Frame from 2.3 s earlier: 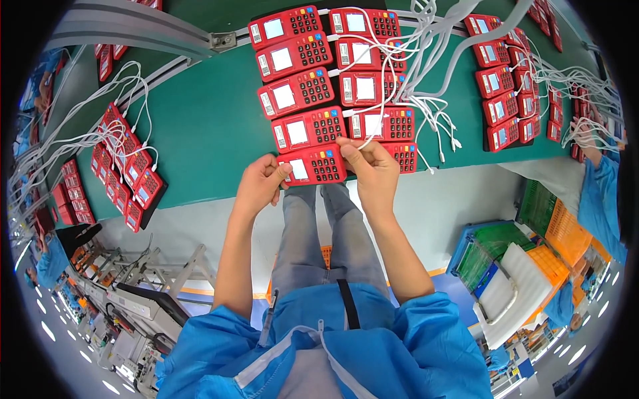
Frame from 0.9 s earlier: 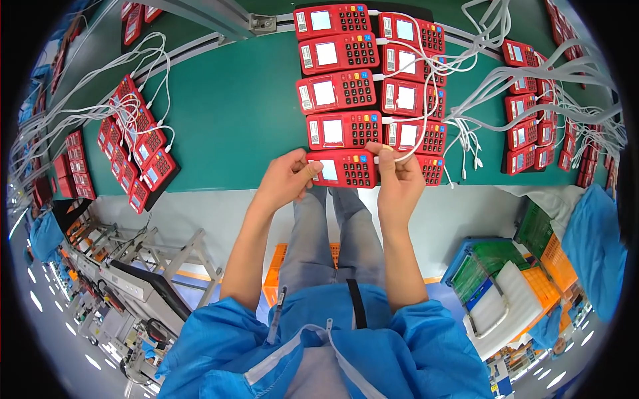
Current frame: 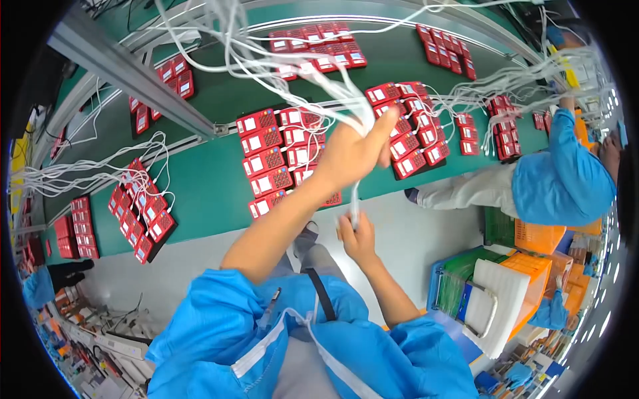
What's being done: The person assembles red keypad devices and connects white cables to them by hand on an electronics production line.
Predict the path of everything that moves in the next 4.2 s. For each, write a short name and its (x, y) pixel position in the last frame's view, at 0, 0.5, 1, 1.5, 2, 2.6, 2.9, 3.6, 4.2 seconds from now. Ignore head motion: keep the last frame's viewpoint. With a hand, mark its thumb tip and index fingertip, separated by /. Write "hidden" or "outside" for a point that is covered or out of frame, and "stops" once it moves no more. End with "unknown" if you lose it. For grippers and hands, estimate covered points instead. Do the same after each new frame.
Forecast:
bunch of white cables: (359, 115) (358, 125) (303, 93) (305, 90) (300, 95) (299, 99) (297, 99) (303, 109) (303, 101)
left hand: (393, 110)/(385, 156) (314, 145)/(311, 145) (283, 128)/(286, 110) (281, 127)/(285, 112) (280, 129)/(284, 112) (289, 126)/(288, 111) (287, 126)/(290, 110) (278, 145)/(279, 129) (279, 144)/(278, 129)
right hand: (340, 217)/(339, 220) (378, 212)/(366, 209) (325, 108)/(322, 113) (327, 104)/(321, 107) (323, 104)/(317, 107) (324, 103)/(321, 106) (322, 102)/(320, 106) (326, 130)/(329, 131) (324, 130)/(324, 135)

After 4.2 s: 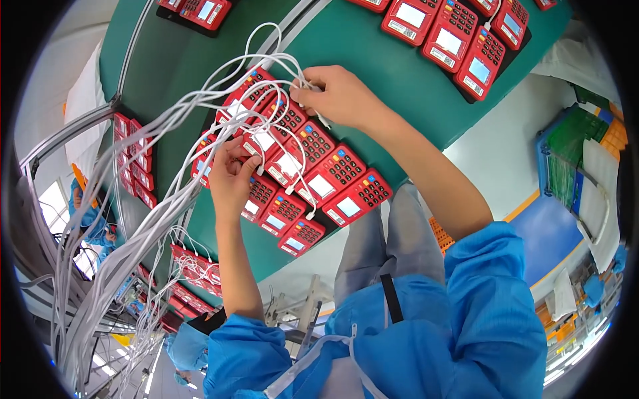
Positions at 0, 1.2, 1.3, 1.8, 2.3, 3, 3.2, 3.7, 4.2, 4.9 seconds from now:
bunch of white cables: (240, 72) (255, 52) (253, 55) (254, 56) (251, 56) (249, 60) (249, 59) (242, 63) (281, 84) (264, 73)
left hand: (257, 158)/(241, 140) (252, 155)/(236, 138) (252, 157)/(237, 139) (255, 157)/(238, 139) (254, 156)/(237, 140) (259, 154)/(242, 138) (258, 154)/(242, 139) (263, 151)/(247, 135) (262, 152)/(246, 138) (289, 180)/(272, 162)
right hand: (294, 96)/(303, 96) (285, 85)/(298, 92) (285, 86)/(299, 93) (288, 82)/(301, 90) (282, 82)/(297, 91) (284, 83)/(299, 92) (281, 83)/(295, 91) (286, 82)/(298, 87) (369, 146)/(376, 149) (327, 114)/(334, 117)

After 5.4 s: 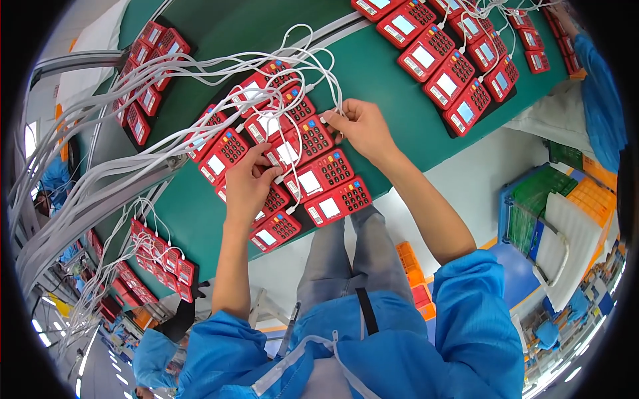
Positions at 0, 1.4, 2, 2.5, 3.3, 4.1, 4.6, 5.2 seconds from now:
bunch of white cables: (285, 64) (311, 73) (310, 73) (335, 84) (337, 86) (360, 87) (23, 201) (23, 201)
left hand: (277, 172)/(268, 147) (309, 194)/(286, 175) (308, 195)/(286, 182) (336, 220)/(322, 189) (338, 213)/(322, 184) (347, 202)/(335, 172) (347, 204)/(337, 177) (216, 229)/(212, 249)
right hand: (324, 113)/(329, 122) (343, 136)/(352, 147) (336, 132)/(344, 148) (366, 157)/(369, 158) (361, 162)/(354, 169) (376, 168)/(370, 161) (458, 318)/(459, 316) (478, 267)/(479, 261)

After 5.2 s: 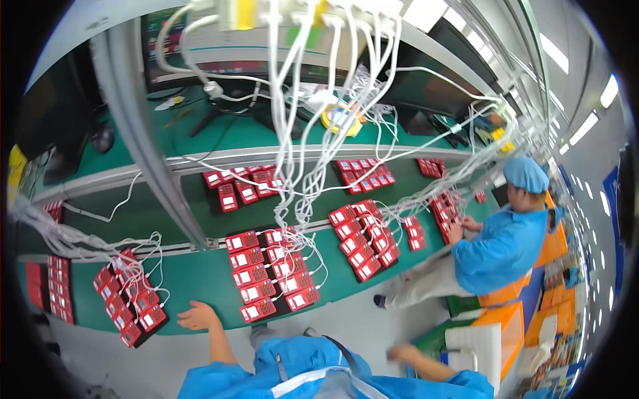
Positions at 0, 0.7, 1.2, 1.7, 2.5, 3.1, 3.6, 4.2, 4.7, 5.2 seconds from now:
left hand: (189, 304)/(177, 316) (193, 312)/(187, 330) (193, 309)/(188, 329) (193, 310)/(187, 330) (197, 313)/(190, 332) stops
right hand: (386, 360)/(387, 359) (364, 127)/(364, 117) (332, 115)/(329, 105) (269, 123)/(271, 104) (270, 123)/(266, 105) stops

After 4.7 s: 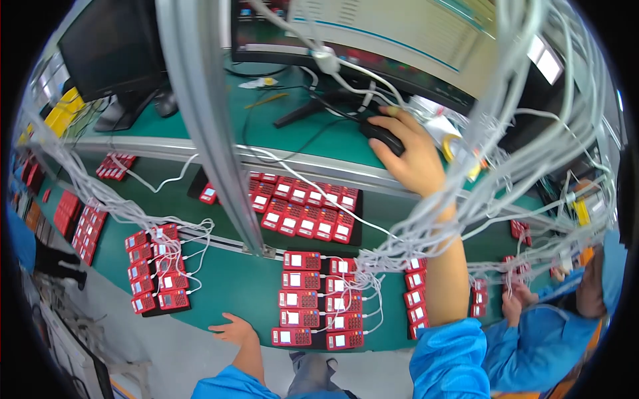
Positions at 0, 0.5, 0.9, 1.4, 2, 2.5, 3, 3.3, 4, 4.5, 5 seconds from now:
black computer mouse: (382, 136) (380, 137) (381, 135) (383, 133) (383, 132) (381, 133) (380, 133) (368, 125) (376, 127) (376, 129) hidden
left hand: (222, 313)/(207, 327) (221, 314)/(206, 329) (220, 315)/(206, 330) (220, 317)/(207, 333) (221, 317)/(208, 333) (221, 317)/(208, 332) (219, 317)/(207, 333) (219, 309)/(203, 318) (217, 313)/(203, 327) (223, 315)/(208, 328) (236, 342)/(233, 337)

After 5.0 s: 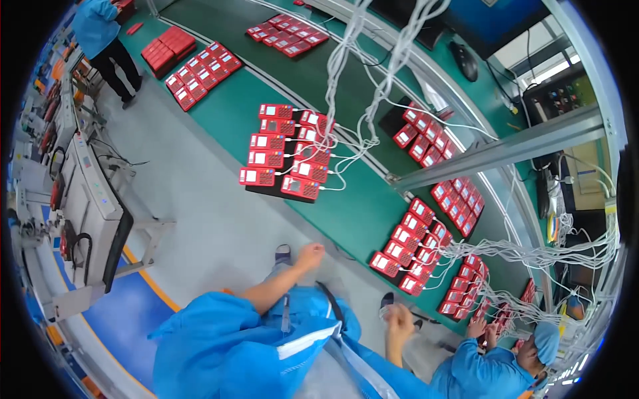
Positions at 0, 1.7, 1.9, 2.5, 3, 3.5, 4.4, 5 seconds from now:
bunch of white cables: (332, 95) (326, 117) (325, 121) (334, 124) (345, 119) (350, 120) (356, 111) (336, 111)
left hand: (323, 246)/(317, 239) (255, 160)/(253, 159) (255, 158)/(253, 159) (260, 139)/(257, 140) (264, 138)/(258, 140) (268, 125)/(263, 122) (269, 109)/(271, 106) (264, 156)/(253, 151)
right hand: (396, 308)/(400, 303) (293, 164)/(291, 154) (292, 162)/(292, 153) (296, 149)/(296, 139) (305, 136)/(307, 132) (301, 134)/(300, 121) (300, 117)/(303, 109) (282, 109)/(292, 91)

